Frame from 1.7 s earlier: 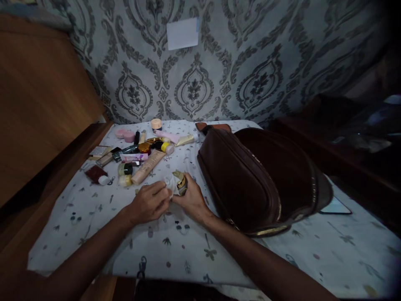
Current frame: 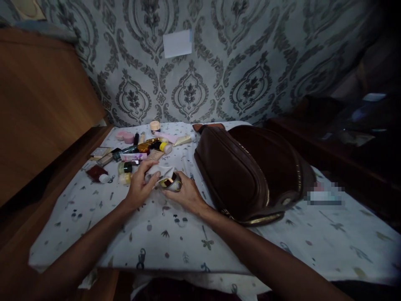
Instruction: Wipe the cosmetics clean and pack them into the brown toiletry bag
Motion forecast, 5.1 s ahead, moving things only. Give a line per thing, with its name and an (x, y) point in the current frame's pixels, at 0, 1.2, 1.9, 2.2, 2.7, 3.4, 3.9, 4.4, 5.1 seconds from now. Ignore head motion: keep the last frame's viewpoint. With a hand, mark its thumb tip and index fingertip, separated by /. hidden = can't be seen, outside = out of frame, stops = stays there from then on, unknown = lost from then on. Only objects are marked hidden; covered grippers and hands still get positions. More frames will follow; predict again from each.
frosted jar with gold lid: (172, 181) (173, 193) (168, 190) (173, 184) (169, 189) (171, 185) stops
white wipe: (159, 173) (167, 190) (148, 205) (157, 188) (151, 206) (156, 191) (158, 186) (157, 196) (156, 193)
left hand: (159, 172)/(159, 166) (170, 194)/(178, 185) (164, 171)/(159, 182) (169, 183)/(171, 171) (168, 176)/(163, 186) (168, 191)/(170, 176) (168, 194)/(170, 174) (167, 179)/(160, 190) (167, 185)/(164, 182)
right hand: (163, 191)/(168, 178) (164, 199)/(168, 195) (165, 198)/(166, 183) (165, 194)/(169, 183) (167, 195)/(167, 181) stops

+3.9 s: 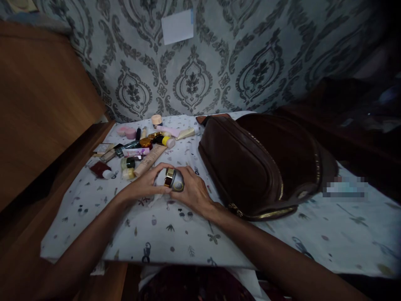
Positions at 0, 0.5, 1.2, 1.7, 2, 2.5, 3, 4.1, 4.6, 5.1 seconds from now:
white wipe: (160, 181) (160, 191) (159, 188) (160, 180) (162, 178) (160, 180) (160, 179) (154, 179) (163, 177) (163, 176)
left hand: (172, 188)/(173, 168) (170, 174)/(163, 185) (170, 180)/(167, 177) (171, 182)/(172, 169) (172, 183)/(173, 162) (172, 182)/(175, 168) (171, 178)/(173, 168) (166, 170)/(168, 160) (173, 185)/(171, 160) (172, 182)/(172, 164)
right hand: (170, 190)/(173, 174) (170, 189)/(171, 176) (170, 189)/(173, 174) (170, 188)/(172, 173) (170, 187)/(173, 172) (169, 188)/(176, 171) (166, 190)/(174, 173) (171, 172)/(175, 171) (180, 161)/(173, 174) (172, 169)/(174, 171)

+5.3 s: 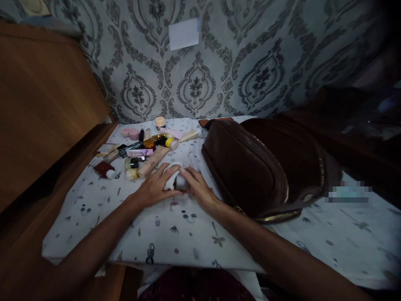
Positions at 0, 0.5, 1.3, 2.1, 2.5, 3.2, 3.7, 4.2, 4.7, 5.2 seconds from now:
frosted jar with gold lid: (179, 181) (176, 172) (177, 172) (181, 178) (180, 182) (170, 180) (168, 185) (215, 180) (290, 128) hidden
white wipe: (170, 178) (166, 174) (165, 174) (173, 182) (169, 186) (154, 192) (157, 191) hidden hidden hidden
left hand: (182, 193)/(180, 166) (175, 178)/(175, 162) (174, 172)/(175, 158) (178, 184)/(184, 168) (176, 174)/(181, 168) (164, 160)/(163, 177) (167, 162)/(173, 172) unknown
right hand: (180, 169)/(179, 172) (176, 174)/(178, 173) (180, 172)/(183, 171) (174, 181)/(174, 172) (177, 189)/(174, 174) (171, 192)/(171, 171) (172, 197)/(165, 176) (212, 201)/(216, 157) (285, 137)/(296, 113) (271, 165)/(252, 148)

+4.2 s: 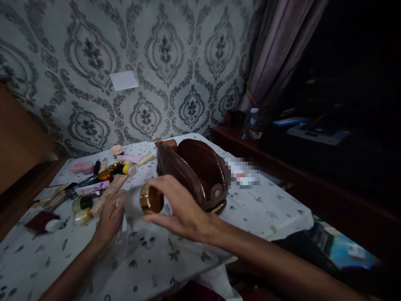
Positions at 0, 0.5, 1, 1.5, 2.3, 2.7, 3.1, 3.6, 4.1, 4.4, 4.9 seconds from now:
frosted jar with gold lid: (144, 201) (195, 148) hidden hidden hidden hidden hidden hidden hidden hidden hidden
white wipe: hidden hidden hidden hidden hidden hidden hidden (146, 211) (132, 212) (120, 205) hidden
right hand: (144, 220)/(142, 182) (194, 154)/(196, 139) (198, 174)/(185, 163) (203, 181)/(186, 170) (195, 183)/(186, 173) (194, 184)/(186, 167) (194, 182)/(184, 174) (189, 161)/(185, 164) (132, 192)/(128, 194) (130, 189)/(127, 188) (126, 197)/(122, 197)

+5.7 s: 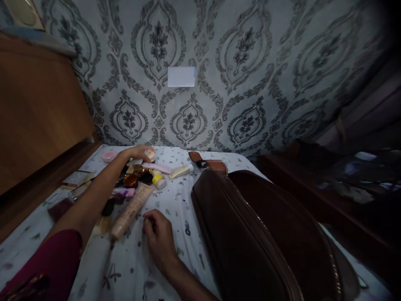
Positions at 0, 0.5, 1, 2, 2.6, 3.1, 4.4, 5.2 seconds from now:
white wipe: hidden (131, 158) (130, 239) (141, 237) (135, 244) (139, 245) hidden (144, 257)
peach and navy jar: (149, 156) (141, 161) (157, 211) (162, 224) (154, 234) (163, 222) (159, 234) (159, 232)
left hand: (150, 161)/(154, 153) (143, 163)/(144, 153) (133, 244)/(139, 223) (143, 232)/(149, 212) (154, 211)/(153, 221) (148, 207)/(158, 224) (165, 258)/(163, 221) (153, 218)/(156, 219)
right hand: (148, 221)/(142, 221) (146, 218)/(148, 207) (144, 219)/(155, 202) (155, 237)/(163, 219) (154, 249)/(152, 223) (155, 239)/(165, 214) (152, 248)/(158, 232) (158, 234)/(160, 228)

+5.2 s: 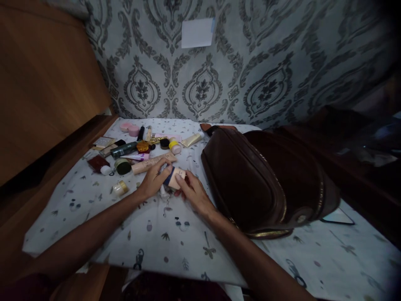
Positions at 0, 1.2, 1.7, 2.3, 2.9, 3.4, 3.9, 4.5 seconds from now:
left hand: (171, 166)/(173, 169) (168, 161)/(168, 167) stops
right hand: (175, 176)/(176, 175) (173, 180)/(177, 167) (171, 184)/(179, 164) (174, 178)/(181, 169) (178, 185)/(173, 171) (173, 180)/(179, 165) (173, 180)/(180, 168) (171, 183)/(176, 169)

